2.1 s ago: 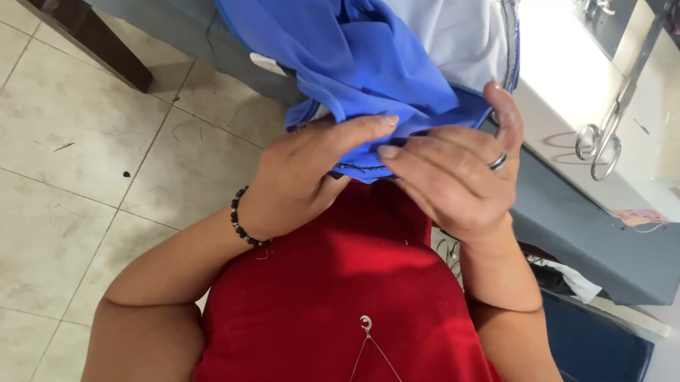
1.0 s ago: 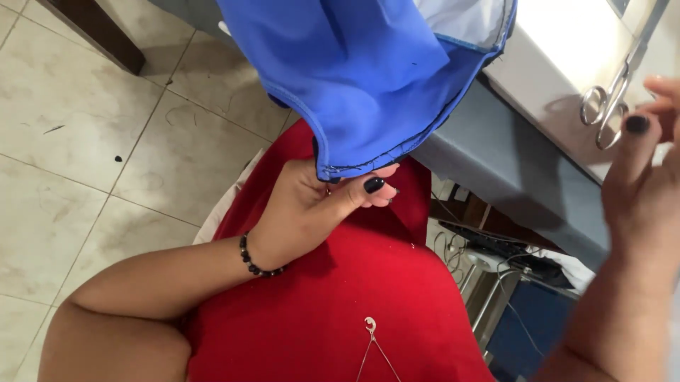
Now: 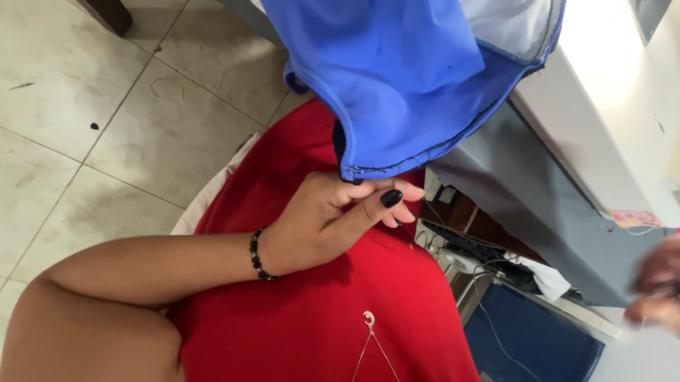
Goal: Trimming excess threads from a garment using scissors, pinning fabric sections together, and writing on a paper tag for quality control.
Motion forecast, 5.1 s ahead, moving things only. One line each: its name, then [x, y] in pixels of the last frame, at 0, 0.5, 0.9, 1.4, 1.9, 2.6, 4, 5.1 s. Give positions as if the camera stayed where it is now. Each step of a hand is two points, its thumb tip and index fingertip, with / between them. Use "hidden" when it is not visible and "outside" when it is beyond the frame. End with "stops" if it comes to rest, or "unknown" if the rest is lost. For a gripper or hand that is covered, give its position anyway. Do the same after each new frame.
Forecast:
blue, white and black garment: [404, 64] [399, 64] [400, 62] [406, 59] [399, 57] [398, 60] [421, 39] [398, 57]
metal scissors: [570, 178] [501, 239] [475, 202] [491, 234] [486, 227] [422, 206] [573, 208] [500, 222]
left hand: [387, 199]/[415, 193] [379, 211]/[402, 216] [385, 215]/[409, 206] [355, 218]/[358, 190] [345, 197]/[348, 196] [346, 204]/[350, 201] [426, 158]/[428, 184] [396, 176]/[410, 144]
right hand: [624, 312]/[636, 291] [545, 329]/[519, 257] [520, 279]/[516, 232] [536, 322]/[519, 246] [518, 298]/[508, 243] [455, 256]/[472, 213] [480, 263]/[521, 239] [470, 263]/[512, 233]

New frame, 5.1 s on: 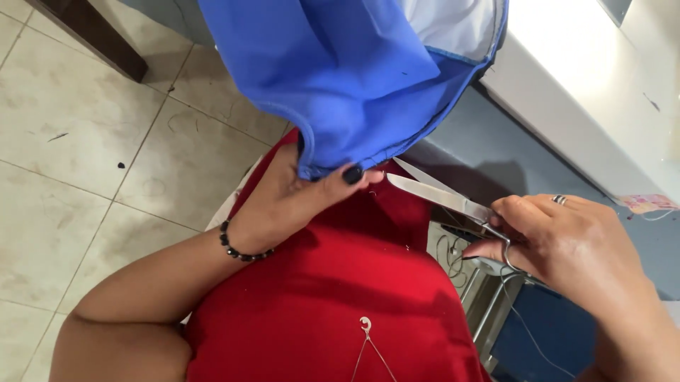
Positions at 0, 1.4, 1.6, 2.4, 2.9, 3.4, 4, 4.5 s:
blue, white and black garment: [351, 64] [345, 66] [336, 58] [342, 36] outside outside outside outside
metal scissors: [475, 211] [505, 177] [412, 137] [606, 181] [529, 168] [430, 102] [434, 101] [551, 159]
left hand: [360, 176]/[381, 144] [371, 175]/[323, 200] [368, 176]/[346, 203] [374, 192]/[388, 174] [476, 142]/[456, 65] [388, 39]/[391, 2] [383, 49]/[394, 46] [414, 63]/[388, 5]
right hand: [467, 258]/[507, 223] [443, 214]/[455, 181] [383, 170]/[402, 146] [532, 203]/[542, 186] [465, 244]/[507, 210] [391, 160]/[454, 136] [398, 155]/[454, 141] [494, 240]/[493, 185]

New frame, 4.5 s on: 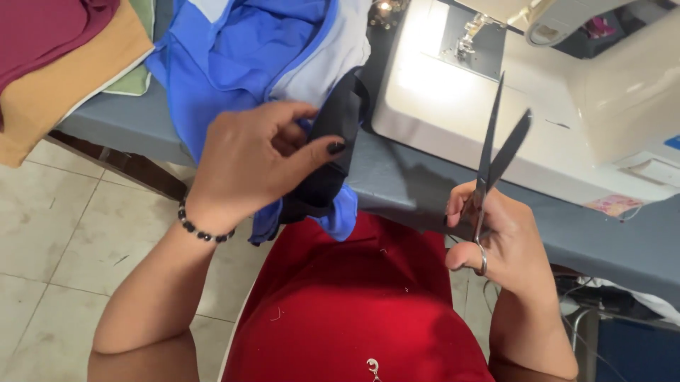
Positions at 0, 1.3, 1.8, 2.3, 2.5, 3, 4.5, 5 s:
blue, white and black garment: [276, 80] hidden hidden [436, 240] [472, 287] [416, 269] [442, 274] [420, 275]
metal scissors: [482, 186] [657, 238] outside outside outside hidden hidden hidden
right hand: [453, 263]/[455, 217] [662, 255]/[673, 227] unknown

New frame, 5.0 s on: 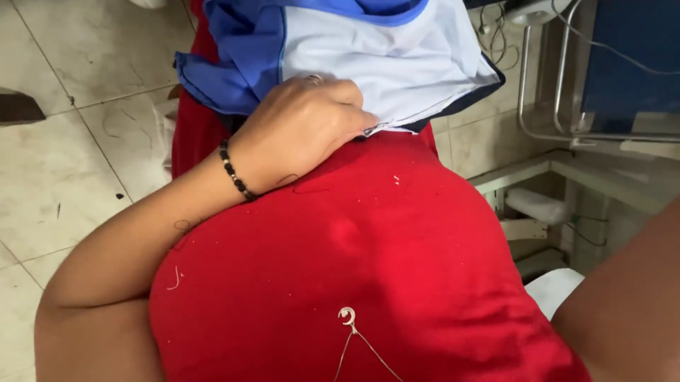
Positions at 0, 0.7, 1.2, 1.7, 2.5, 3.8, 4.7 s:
blue, white and black garment: [340, 58] [343, 53] [342, 56] [342, 54] [356, 43] [338, 50] [371, 73]
metal scissors: hidden [452, 138] [458, 130] [438, 122] [482, 80] hidden hidden
left hand: [351, 127]/[367, 130] [365, 103]/[360, 109] [344, 108]/[365, 114] [344, 104]/[365, 112] [362, 93]/[364, 103] [320, 58]/[323, 63] [292, 43]/[308, 41]

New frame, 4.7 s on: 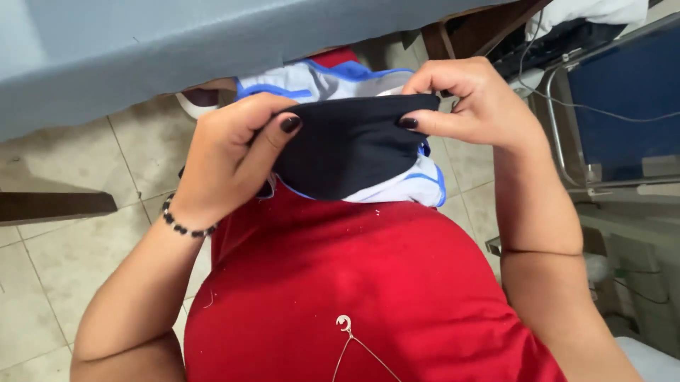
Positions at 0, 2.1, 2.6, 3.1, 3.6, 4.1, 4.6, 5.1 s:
blue, white and black garment: [345, 133] [342, 64] [361, 124] [324, 123] [317, 126] [327, 126] [326, 113] [310, 117]
left hand: [291, 118]/[302, 117] outside [329, 115]/[345, 114] [313, 138]/[320, 123] [315, 146]/[323, 124] [318, 150]/[322, 122] [292, 133]/[294, 122] [285, 139]/[290, 140]
right hand: [404, 119]/[407, 109] [383, 13]/[378, 12] [416, 61]/[415, 59] [372, 121]/[372, 114] [355, 138]/[363, 125] [363, 137]/[373, 126] [343, 122]/[342, 119] [336, 125]/[342, 130]

